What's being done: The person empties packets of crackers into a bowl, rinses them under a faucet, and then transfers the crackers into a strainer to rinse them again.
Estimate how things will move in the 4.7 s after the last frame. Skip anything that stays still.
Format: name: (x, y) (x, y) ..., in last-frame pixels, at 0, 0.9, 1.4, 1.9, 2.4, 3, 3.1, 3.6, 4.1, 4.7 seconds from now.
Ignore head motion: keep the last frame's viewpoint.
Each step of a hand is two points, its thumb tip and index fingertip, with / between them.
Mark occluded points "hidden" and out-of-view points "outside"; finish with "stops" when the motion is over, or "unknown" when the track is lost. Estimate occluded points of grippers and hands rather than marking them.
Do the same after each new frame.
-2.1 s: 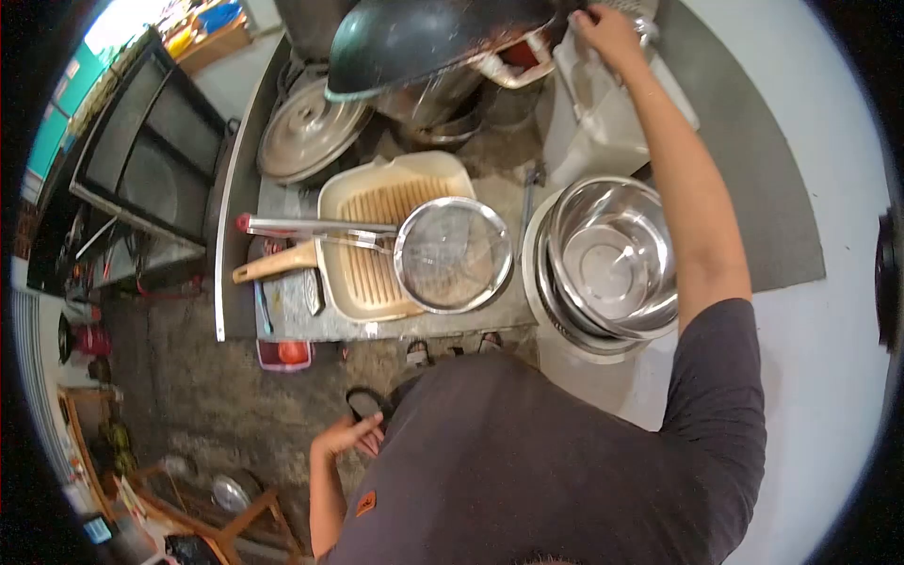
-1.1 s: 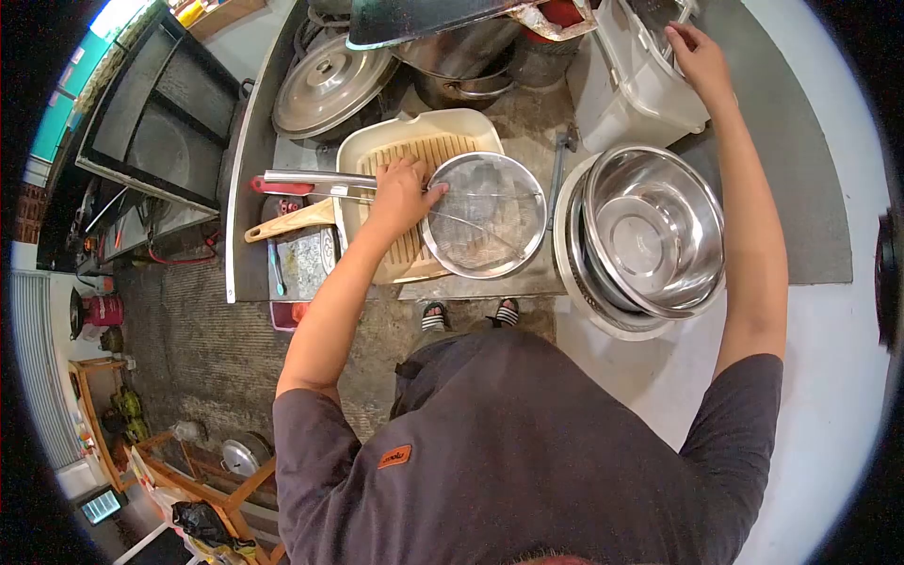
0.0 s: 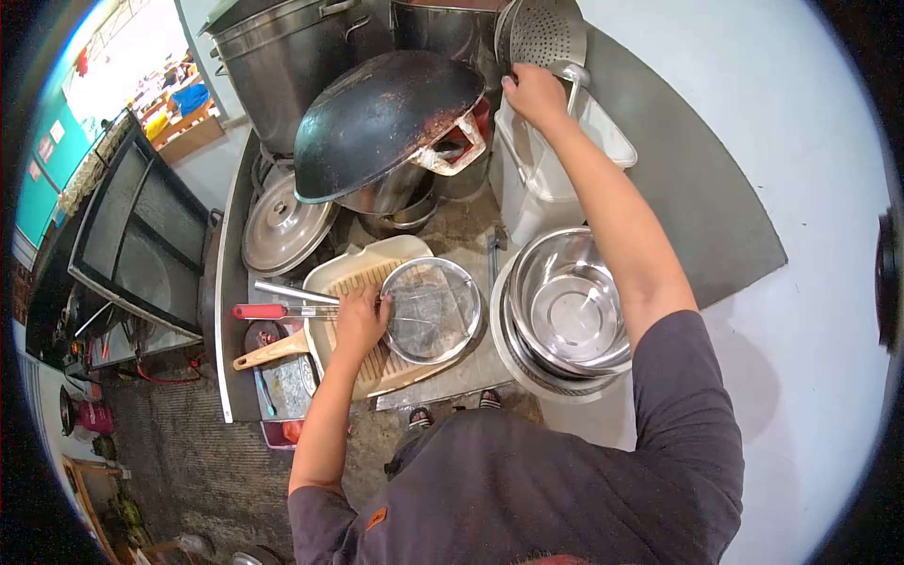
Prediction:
large perforated steel skimmer: (547, 38) (572, 1) outside hidden hidden hidden hidden hidden hidden hidden
left hand: (387, 299)/(378, 291) (385, 307)/(376, 294) (376, 312)/(366, 300) (329, 353)/(320, 342) (254, 474)/(196, 459) outside outside outside unknown
right hand: (507, 77)/(516, 75) (569, 11)/(585, 26) outside unknown

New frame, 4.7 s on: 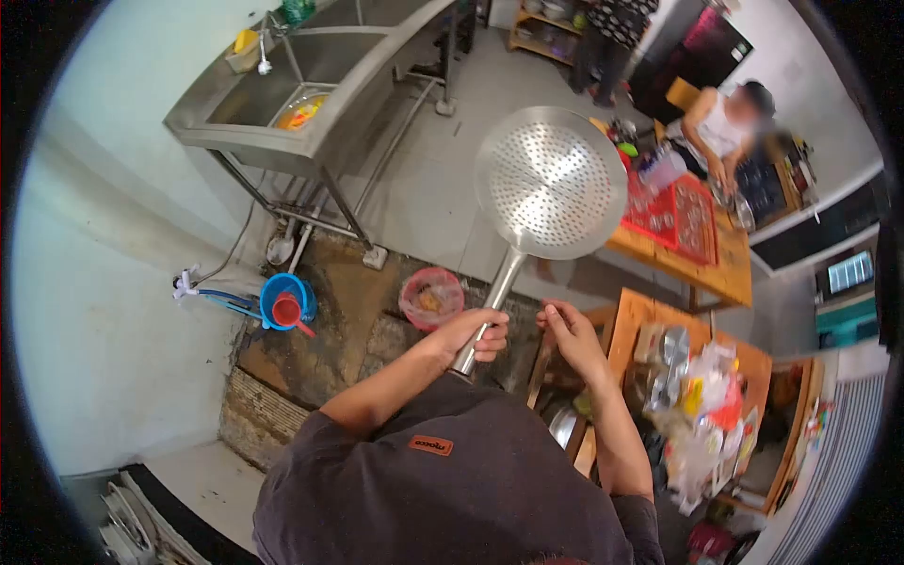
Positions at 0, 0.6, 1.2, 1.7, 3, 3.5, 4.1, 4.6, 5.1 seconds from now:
large perforated steel skimmer: (551, 184) (405, 24) (313, 11) (269, 41) (253, 51) (267, 59) (286, 45) stops
steel mixing bowl: (301, 112) (301, 112) (301, 112) (301, 112) (314, 44) (308, 6) (287, 13) (276, 13) (267, 11)
pile of colorful crackers: (302, 113) (302, 113) (302, 113) (302, 113) (321, 48) (314, 10) (289, 21) (284, 32) (282, 33)
left hand: (504, 315)/(486, 328) (424, 119)/(423, 134) (357, 48)/(365, 48) (315, 60)/(322, 59) (296, 63)/(300, 64) (312, 65)/(315, 67) (332, 52)/(335, 55) stops
right hand: (549, 311)/(545, 305) (516, 120)/(510, 126) (431, 10)/(425, 17) (332, 66)/(337, 65) (333, 37)/(334, 42) outside (285, 9)/(285, 10) (274, 11)/(272, 10) (276, 7)/(260, 6)

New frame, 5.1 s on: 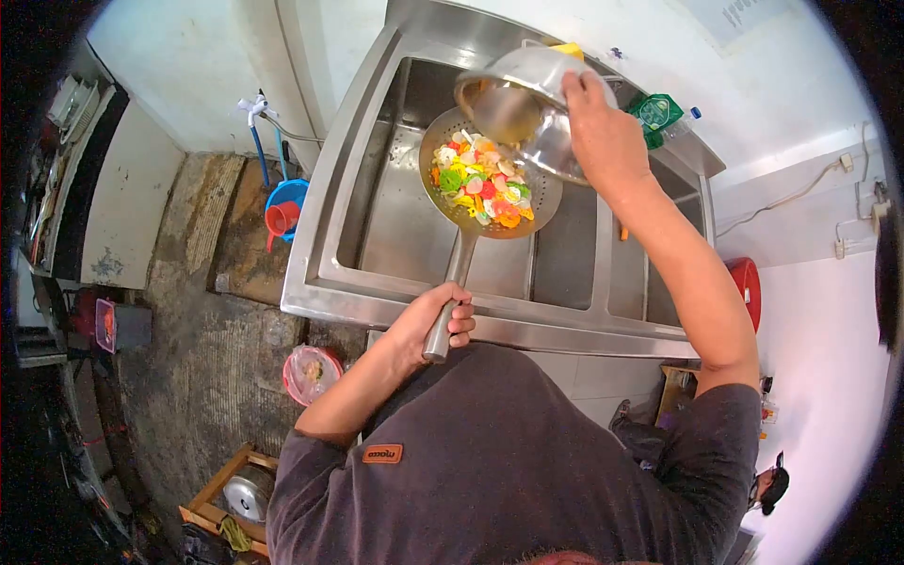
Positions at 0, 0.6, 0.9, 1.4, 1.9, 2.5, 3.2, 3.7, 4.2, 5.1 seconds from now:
large perforated steel skimmer: (489, 172) (497, 171) (499, 171) (499, 170) (502, 171) (519, 175) (509, 172) (507, 171) (507, 168) (493, 160)
steel mixing bowl: (537, 113) (554, 94) (571, 110) (592, 94) (595, 115) (629, 224) (524, 239) (495, 269) (486, 263) (486, 263)
pile of colorful crackers: (482, 181) (494, 177) (500, 180) (500, 177) (504, 178) (531, 184) (519, 179) (518, 179) (518, 175) (498, 162)
left hand: (466, 293)/(458, 302) (471, 293)/(458, 305) (473, 294)/(460, 306) (474, 288)/(466, 295) (474, 286)/(463, 297) (494, 292)/(489, 303) (486, 271)/(481, 280) (486, 268)/(482, 276) (489, 266)/(484, 275) (473, 251)/(467, 258)
right hand: (586, 115)/(581, 76) (598, 116)/(587, 75) (614, 111)/(611, 74) (635, 116)/(636, 77) (643, 129)/(649, 91) (668, 213)/(674, 210) (569, 231)/(570, 226) (544, 262)/(545, 256) (577, 184)/(578, 184) (601, 129)/(608, 124)

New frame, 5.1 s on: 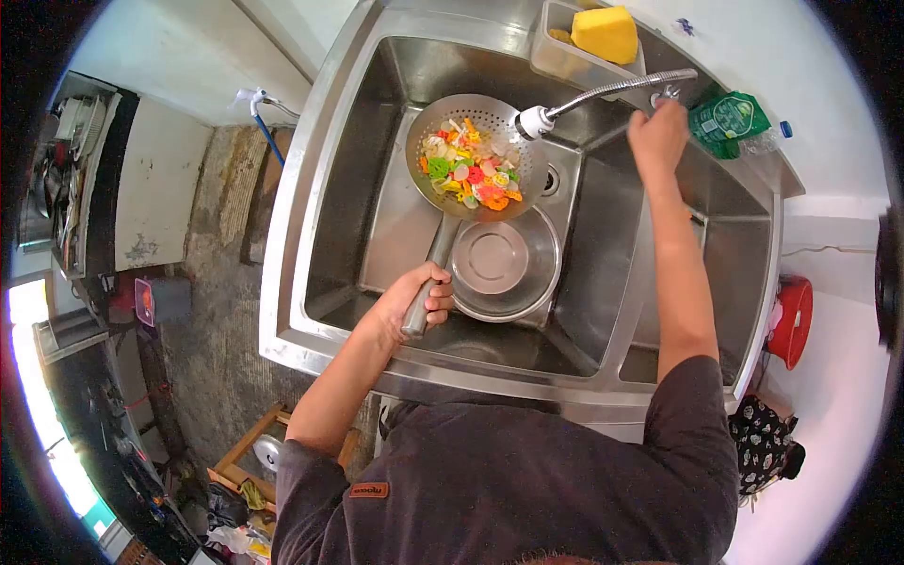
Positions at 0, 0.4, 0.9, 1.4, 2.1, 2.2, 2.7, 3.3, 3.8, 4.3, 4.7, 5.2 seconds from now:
large perforated steel skimmer: (476, 158) (471, 158) (474, 156) (479, 145) (469, 143) stops
pile of colorful crackers: (470, 167) (464, 165) (467, 163) (476, 147) (472, 149) (471, 145) (470, 146) (472, 147) (466, 149) (467, 145) (461, 138) (465, 138)
left hand: (446, 273)/(435, 282) (443, 270)/(436, 277) (450, 267)/(440, 276) (453, 258)/(437, 270) stops
right hand: (636, 112)/(646, 106) (550, 105)/(544, 97) (477, 174)/(491, 132) (473, 162)/(479, 128) (479, 151)/(494, 129) (477, 148)/(494, 117) (467, 151)/(474, 116) (482, 150)/(493, 120) (476, 158)/(493, 127) (485, 143)/(494, 120) (468, 179)/(490, 139) (460, 163)/(474, 122)

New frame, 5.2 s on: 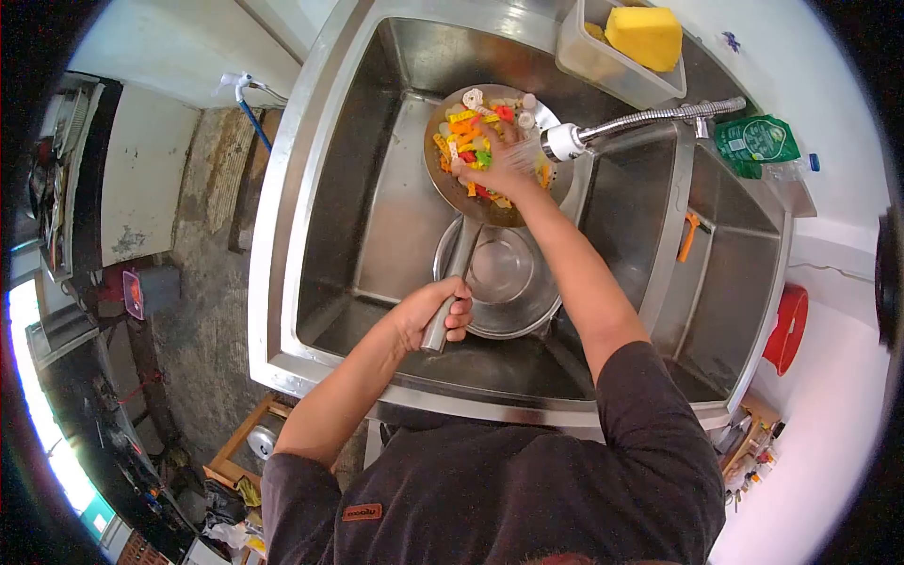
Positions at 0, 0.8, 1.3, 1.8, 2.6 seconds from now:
pile of colorful crackers: (483, 144) (486, 160) (502, 161) (498, 172) (496, 161)
left hand: (468, 290)/(457, 299) (468, 290)/(457, 300) (468, 299)/(461, 306) (465, 318)/(468, 324) (487, 236)/(478, 254)
right hand: (473, 167)/(491, 122) (484, 175)/(469, 152) (553, 148)/(570, 137) (563, 153)/(552, 162) (553, 159)/(573, 138)

